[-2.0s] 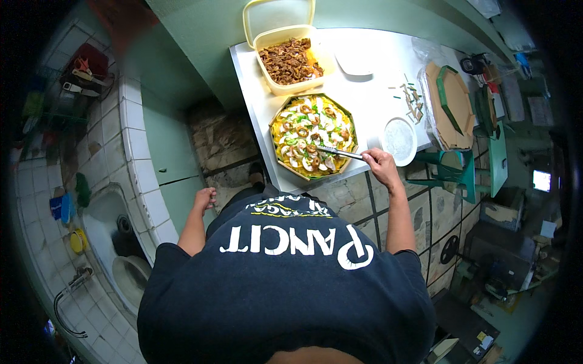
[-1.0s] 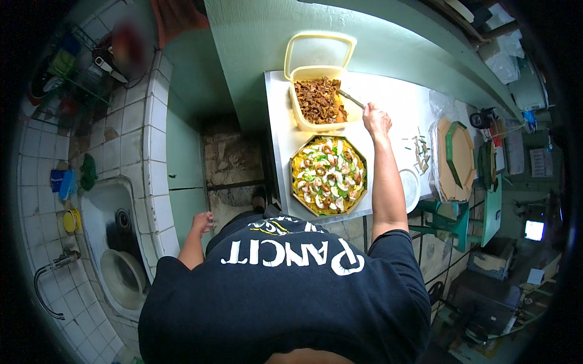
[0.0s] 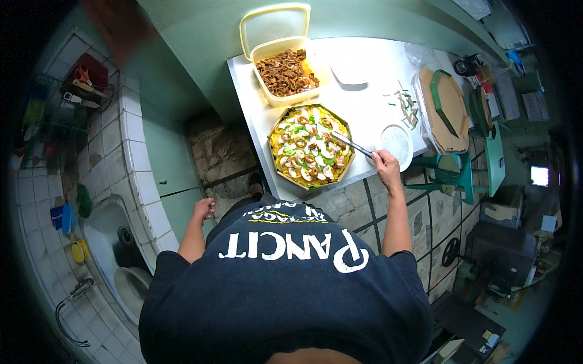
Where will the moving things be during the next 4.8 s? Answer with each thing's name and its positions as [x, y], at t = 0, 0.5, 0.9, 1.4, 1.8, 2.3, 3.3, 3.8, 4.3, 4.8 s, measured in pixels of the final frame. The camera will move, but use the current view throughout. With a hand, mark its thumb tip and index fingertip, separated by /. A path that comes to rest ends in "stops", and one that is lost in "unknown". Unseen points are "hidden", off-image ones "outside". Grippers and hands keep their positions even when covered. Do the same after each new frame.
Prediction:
metal tongs: [355, 147] [328, 82] [335, 79] [308, 72] [310, 71] [304, 68] [342, 169] [357, 154] [345, 154] [333, 82]
left hand: [210, 199]/[213, 200] [206, 207]/[209, 207] [203, 214]/[207, 215] [201, 199]/[204, 199] [202, 207]/[205, 207] [202, 206]/[205, 206] [206, 200]/[209, 201] [210, 205]/[213, 205] [207, 204]/[210, 204] [205, 198]/[209, 198]
right hand: [375, 152]/[373, 152] [343, 84]/[346, 85] [343, 75]/[347, 75] [319, 68]/[321, 71] [321, 62]/[323, 66] [315, 69]/[319, 69] [361, 178]/[360, 178] [375, 165]/[374, 165] [364, 162]/[364, 161] [349, 94]/[350, 91]

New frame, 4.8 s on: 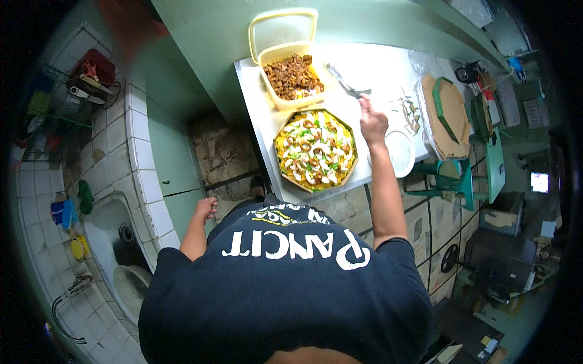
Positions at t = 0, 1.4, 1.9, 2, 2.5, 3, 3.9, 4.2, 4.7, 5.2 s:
metal tongs: [349, 87] [323, 54] [334, 154] [327, 165] [320, 178] [304, 170] [319, 77] [298, 70] [321, 75] [330, 141]
left hand: [213, 198]/[216, 199] [204, 218]/[207, 218] [210, 212]/[213, 211] [213, 215]/[216, 214] [214, 212]/[217, 212] [208, 202]/[212, 203] [207, 205]/[207, 208] [201, 203]/[203, 211] [202, 197]/[204, 204] [205, 183]/[206, 191]
right hand: [365, 99]/[364, 96] [338, 61]/[340, 62] [356, 158]/[354, 156] [350, 170]/[348, 168] [338, 185]/[340, 181] [320, 176]/[321, 173] [333, 85]/[336, 84] [310, 72]/[315, 72] [343, 83]/[342, 83] [349, 150]/[347, 152]

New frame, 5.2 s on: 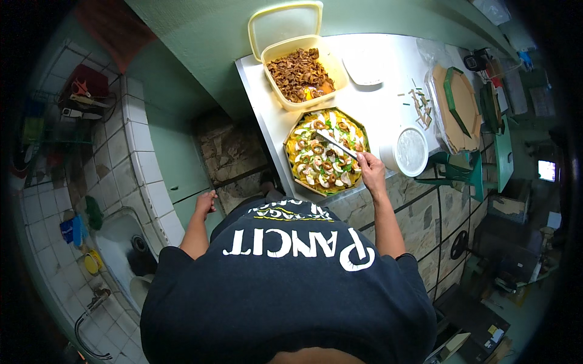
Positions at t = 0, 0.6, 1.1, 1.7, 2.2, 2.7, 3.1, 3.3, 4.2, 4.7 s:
metal tongs: [341, 146] [340, 84] [321, 78] [326, 71] [330, 61] [308, 63] [296, 69] [307, 68] [323, 69] [396, 146]
left hand: [214, 190]/[216, 197] [211, 202]/[214, 207] [209, 200]/[212, 207] [208, 199]/[211, 205] [225, 224]/[229, 229] [224, 236]/[229, 239] [221, 229]/[226, 233] [222, 232]/[226, 236] [224, 232]/[228, 236] [248, 233]/[252, 237]
right hand: [360, 155]/[358, 157] [355, 86]/[357, 88] [335, 78]/[340, 80] [342, 74]/[346, 75] [341, 62]/[344, 63] [322, 64]/[323, 63] [313, 70]/[314, 66] [317, 69]/[322, 67] [344, 70]/[344, 71] [415, 157]/[413, 154]

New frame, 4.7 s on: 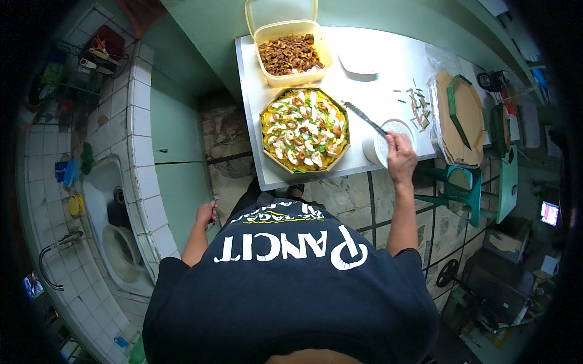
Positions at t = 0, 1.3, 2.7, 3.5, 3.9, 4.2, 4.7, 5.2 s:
metal tongs: [368, 120] [356, 137] [353, 133] [406, 158] [416, 138] [431, 116] [442, 107] [415, 92]
yellow-rimmed container lid: [281, 10] [281, 10] [281, 10] [290, 6] [283, 29] [295, 44] [302, 46] [292, 45]
left hand: [214, 201]/[217, 207] [213, 159]/[214, 170] [210, 94]/[211, 90] outside [295, 35]/[296, 28] [302, 65]/[304, 61] [341, 70]/[345, 69] [378, 63]/[384, 55]
right hand: [390, 136]/[389, 132] [376, 151]/[374, 148] [369, 146]/[370, 145] [416, 183]/[413, 180] [426, 163]/[422, 159] [446, 138]/[442, 136] [459, 124]/[454, 122] [435, 110]/[433, 101]

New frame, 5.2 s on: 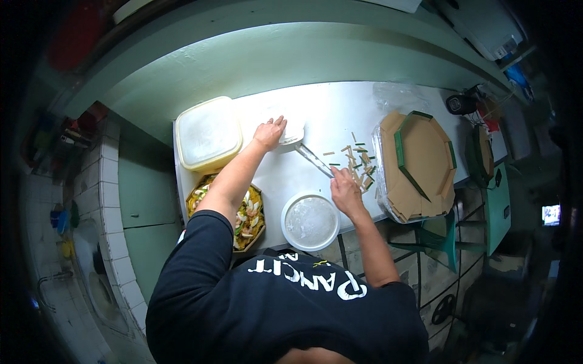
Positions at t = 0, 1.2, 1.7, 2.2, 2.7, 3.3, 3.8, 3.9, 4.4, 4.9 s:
metal tongs: [315, 160] [276, 140] [276, 140] [276, 140] [276, 140] hidden hidden hidden hidden hidden
octagonal tray of pancit noodles: [233, 214] [223, 213] [215, 217] [200, 232] [227, 252] [306, 264] [346, 312] [347, 313] [351, 305] [360, 308]
left hand: [275, 135]/[284, 121] [175, 217]/[183, 215] [172, 216]/[177, 215] [162, 220]/[168, 222] [187, 238]/[198, 235] [288, 222]/[294, 228] [360, 271]/[359, 277] [360, 273]/[360, 279] [360, 266]/[358, 272] [372, 264]/[372, 266]
right hand: [333, 180]/[333, 168] [253, 204]/[247, 208] [240, 213]/[237, 210] [228, 238]/[227, 235] [265, 258]/[263, 252] [336, 288]/[333, 279] [350, 340]/[351, 333] [350, 340]/[351, 333] [353, 328]/[354, 322] [362, 326]/[362, 318]

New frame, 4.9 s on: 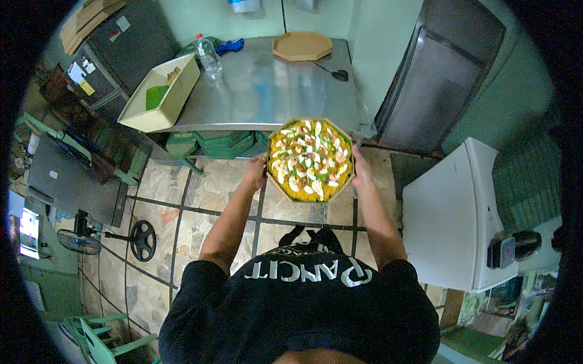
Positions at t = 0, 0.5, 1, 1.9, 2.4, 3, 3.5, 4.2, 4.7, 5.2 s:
clear plastic bag: hidden hidden hidden [319, 4] [308, 0] outside [369, 59] [361, 208] [295, 259] [287, 255]
blue pack of plastic bags: [243, 5] [243, 5] [243, 5] [243, 5] outside outside outside hidden hidden hidden
left hand: [265, 153]/[271, 152] [271, 154]/[277, 153] [264, 153]/[269, 154] [304, 9]/[311, 12] outside outside/[284, 2] [381, 37]/[377, 42] [327, 271]/[334, 257] [286, 258]/[287, 255] [268, 248]/[281, 240]
right hand: [353, 147]/[343, 148] [352, 140]/[344, 141] [344, 134]/[338, 138] [408, 184]/[404, 189] outside outside/[339, 1] [379, 146]/[384, 143] [378, 208]/[371, 202] [300, 258]/[308, 257] [299, 253]/[297, 243]

